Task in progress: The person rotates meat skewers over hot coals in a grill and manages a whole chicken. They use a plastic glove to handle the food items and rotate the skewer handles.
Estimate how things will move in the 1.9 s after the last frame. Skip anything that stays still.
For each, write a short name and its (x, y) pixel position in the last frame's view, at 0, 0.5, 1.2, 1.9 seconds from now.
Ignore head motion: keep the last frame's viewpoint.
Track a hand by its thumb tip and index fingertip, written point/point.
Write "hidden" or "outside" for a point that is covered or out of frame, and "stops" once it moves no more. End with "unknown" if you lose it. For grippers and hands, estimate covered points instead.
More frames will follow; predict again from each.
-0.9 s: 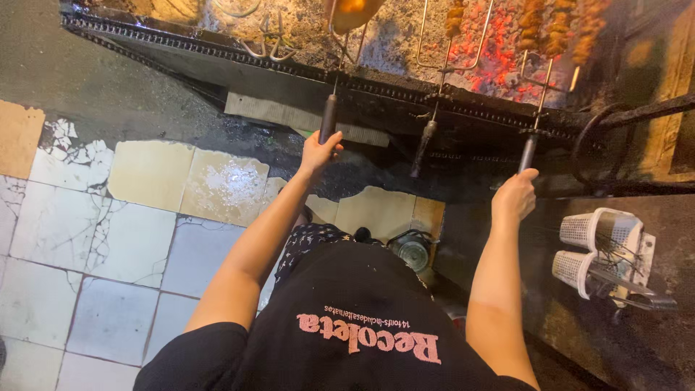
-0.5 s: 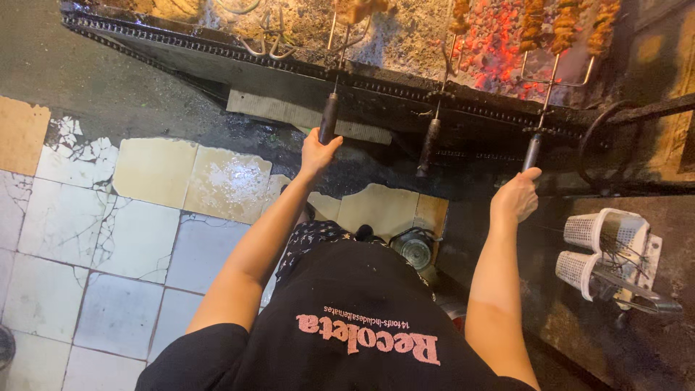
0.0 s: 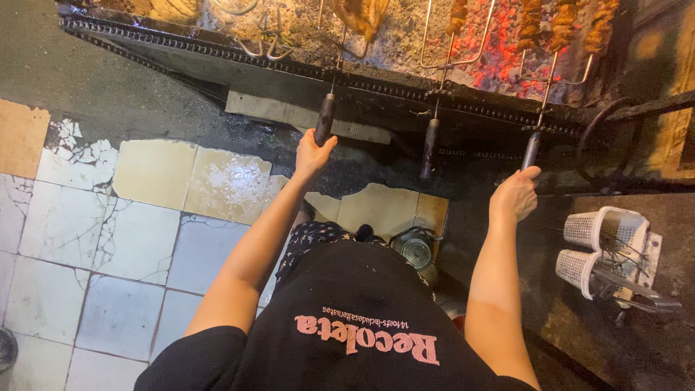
left hand: (335, 139)/(322, 136) (324, 131)/(324, 137) (298, 134)/(324, 143) (286, 139)/(321, 144)

